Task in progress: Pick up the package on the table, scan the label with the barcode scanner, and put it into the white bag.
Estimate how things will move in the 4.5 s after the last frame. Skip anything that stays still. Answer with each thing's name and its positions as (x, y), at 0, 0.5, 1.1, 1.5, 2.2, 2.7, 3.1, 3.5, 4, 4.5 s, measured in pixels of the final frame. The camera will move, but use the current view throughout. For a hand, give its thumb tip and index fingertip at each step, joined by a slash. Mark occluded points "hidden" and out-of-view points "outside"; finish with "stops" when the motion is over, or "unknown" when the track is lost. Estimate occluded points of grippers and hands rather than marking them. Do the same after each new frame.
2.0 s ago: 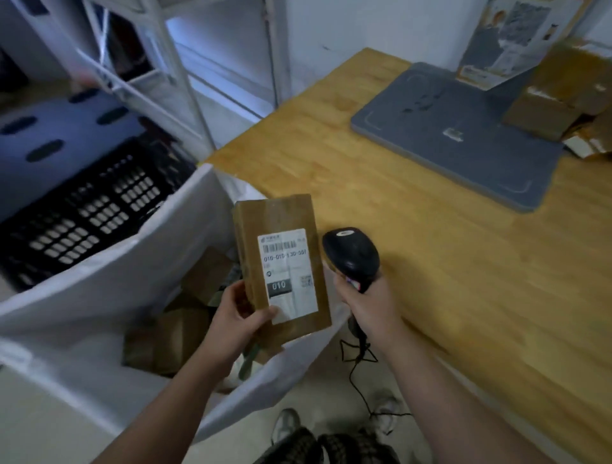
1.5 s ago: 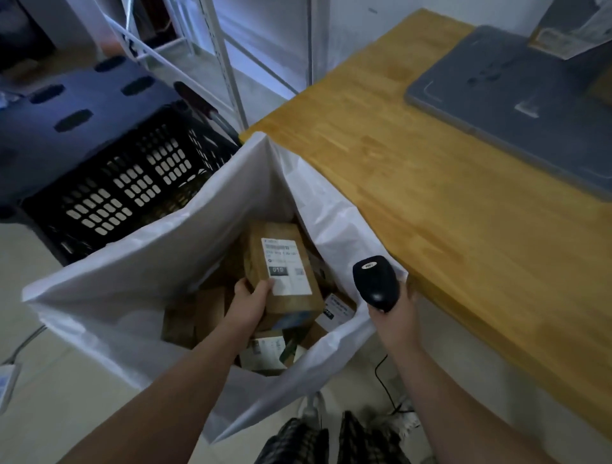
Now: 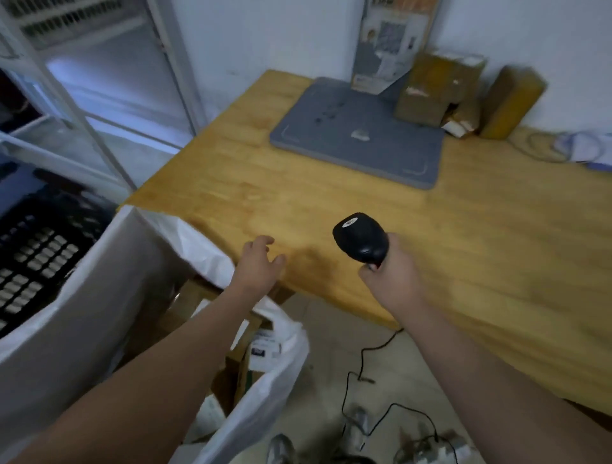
black barcode scanner: (362, 240) (544, 160) (533, 28) (490, 50) (474, 66) (487, 117) (520, 182) (540, 169) (522, 170) (558, 176)
yellow-taped box labeled 15H: (447, 76) (447, 76) (447, 76) (440, 75) (429, 82) (427, 128) (448, 185) (454, 163) (454, 170) (456, 163)
brown cardboard box labeled 150: (423, 106) (423, 106) (423, 106) (423, 106) (411, 125) (405, 181) (420, 238) (415, 235) stops
left hand: (283, 251)/(272, 237) (439, 170)/(423, 156) (443, 64)/(426, 64) (430, 38)/(397, 55) (419, 60)/(401, 83) (414, 109)/(396, 134) (434, 165)/(408, 182) (435, 155)/(399, 148) (458, 158)/(408, 136) (452, 182)/(415, 142)
right hand: (368, 266)/(372, 243) (543, 182)/(550, 167) (509, 58)/(521, 51) (474, 54)/(480, 58) (457, 71)/(450, 75) (460, 127)/(453, 127) (490, 194)/(483, 189) (509, 177)/(515, 176) (489, 186)/(491, 179) (536, 182)/(530, 205)

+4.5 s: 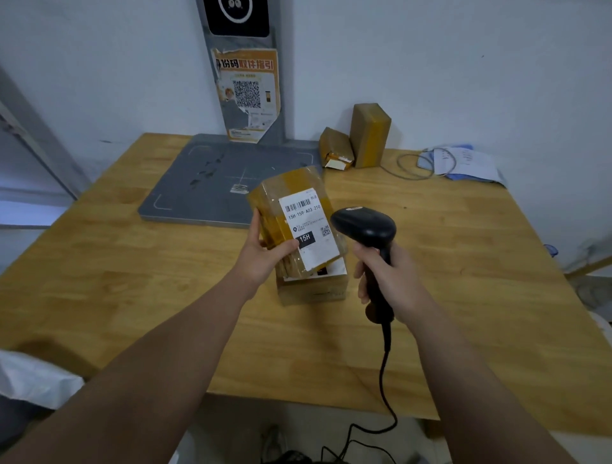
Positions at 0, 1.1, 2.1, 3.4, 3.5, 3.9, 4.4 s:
black barcode scanner: (368, 232) (361, 232) (345, 256) outside outside outside (274, 325)
yellow-taped box labeled 15H: (297, 223) (296, 225) (283, 236) outside outside outside outside
left hand: (298, 243)/(260, 206) (301, 246)/(260, 208) (293, 259)/(239, 227) outside outside outside (193, 353)/(195, 326)
right hand: (350, 242)/(355, 263) (349, 252)/(356, 262) (330, 277)/(334, 280) outside outside outside (265, 353)/(272, 365)

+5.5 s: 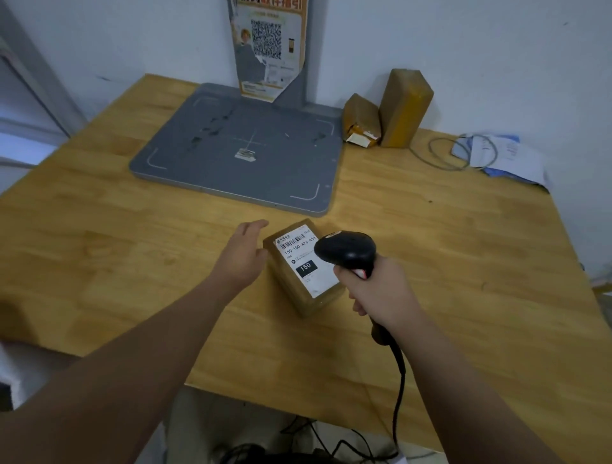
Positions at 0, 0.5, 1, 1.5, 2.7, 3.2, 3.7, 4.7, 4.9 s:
black barcode scanner: (349, 253) (327, 252) (338, 239) (321, 249) (76, 422) (107, 416) (234, 349) (450, 122) (430, 93)
brown cardboard box labeled 150: (304, 266) (304, 266) (308, 265) (280, 265) outside outside outside hidden hidden
left hand: (258, 245)/(264, 216) (246, 256)/(242, 232) (272, 248)/(264, 263) (271, 270)/(258, 268) outside outside (125, 391)/(143, 359) (366, 148)/(363, 135) (369, 122)/(351, 119)
right hand: (337, 266)/(347, 279) (317, 265)/(328, 277) (328, 260)/(337, 263) (305, 265)/(306, 263) (84, 450)/(90, 412) (111, 448)/(122, 409) (243, 381)/(250, 370) (443, 143)/(454, 146) (424, 113)/(436, 113)

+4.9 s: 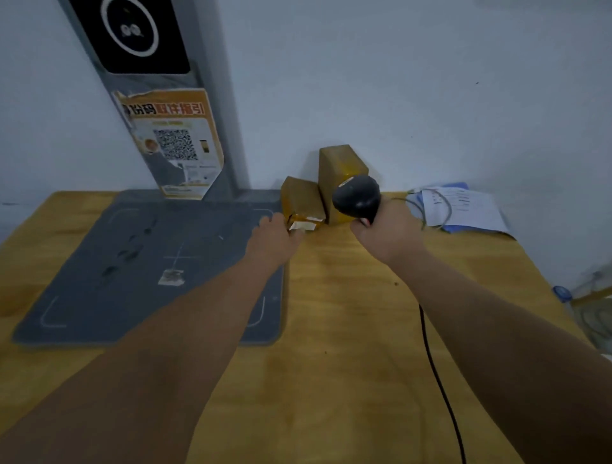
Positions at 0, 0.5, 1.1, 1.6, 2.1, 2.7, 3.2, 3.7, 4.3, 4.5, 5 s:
black barcode scanner: (358, 199) (346, 200) (342, 220) (354, 226) (367, 251) (399, 371) (414, 390) (374, 413) (393, 413) (391, 424) (399, 456)
small cardboard box labeled 122: (302, 203) (304, 202) (307, 206) (308, 210) (311, 261) (340, 386) (354, 430) (337, 416) (337, 436) (344, 453) (344, 459)
left hand: (301, 228)/(282, 222) (311, 199)/(278, 207) (293, 214)/(284, 214) (317, 201)/(298, 180) (318, 256)/(298, 232) (327, 385)/(313, 356) (327, 400)/(328, 382) (339, 429)/(308, 381) (325, 436)/(310, 386) (333, 458)/(328, 391) outside/(329, 390)
right hand: (358, 219)/(370, 223) (344, 217)/(351, 217) (340, 236)/(345, 238) (345, 238)/(348, 241) (349, 254)/(352, 256) (368, 405)/(374, 394) (400, 428)/(407, 422) (389, 452)/(388, 448) outside/(399, 455) outside/(408, 459) outside

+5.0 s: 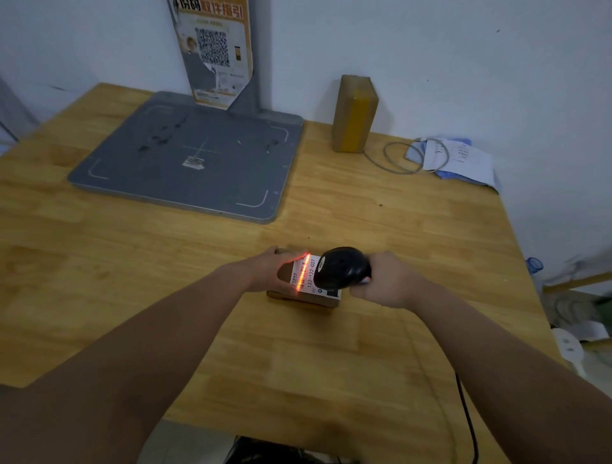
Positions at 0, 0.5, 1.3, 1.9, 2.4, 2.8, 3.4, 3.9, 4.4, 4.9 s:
black barcode scanner: (342, 269) (343, 270) (349, 268) (344, 283) (212, 308) (4, 437) outside outside (265, 296) (396, 228)
small cardboard box labeled 122: (305, 281) (306, 279) (307, 279) (310, 283) (167, 328) outside outside outside outside hidden
left hand: (295, 294)/(305, 248) (295, 293)/(303, 248) (296, 293)/(303, 247) (297, 310)/(300, 250) (153, 374)/(98, 325) outside outside outside (183, 315)/(181, 280) (313, 237)/(305, 212)
right hand: (352, 288)/(362, 286) (356, 286)/(364, 284) (363, 284)/(371, 282) (351, 304)/(356, 299) (194, 335)/(196, 347) outside outside outside (268, 324)/(271, 335) (401, 250)/(411, 241)

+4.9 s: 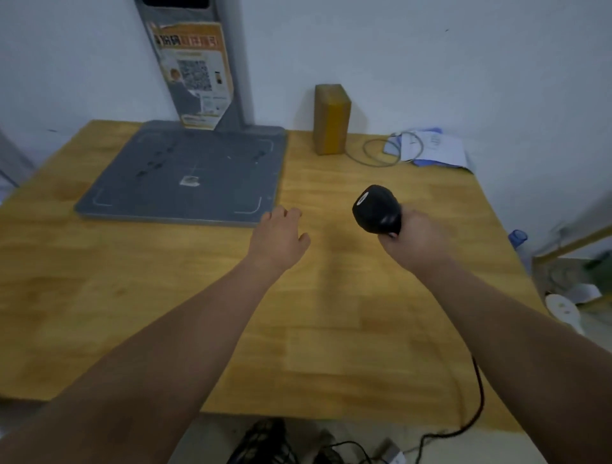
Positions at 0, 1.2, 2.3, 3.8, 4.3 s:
black barcode scanner: (378, 210) (374, 105) (360, 227) (350, 234) (348, 235)
tall cardboard box labeled 102: (332, 119) (325, 115) (315, 255) (302, 232) (299, 233)
left hand: (306, 228)/(297, 209) (345, 103)/(326, 83) (293, 242)/(278, 251) (297, 231)/(273, 195) (294, 231)/(269, 196)
right hand: (384, 228)/(393, 220) (373, 120)/(378, 120) (342, 237)/(343, 233) (341, 255)/(346, 269) (337, 256)/(343, 266)

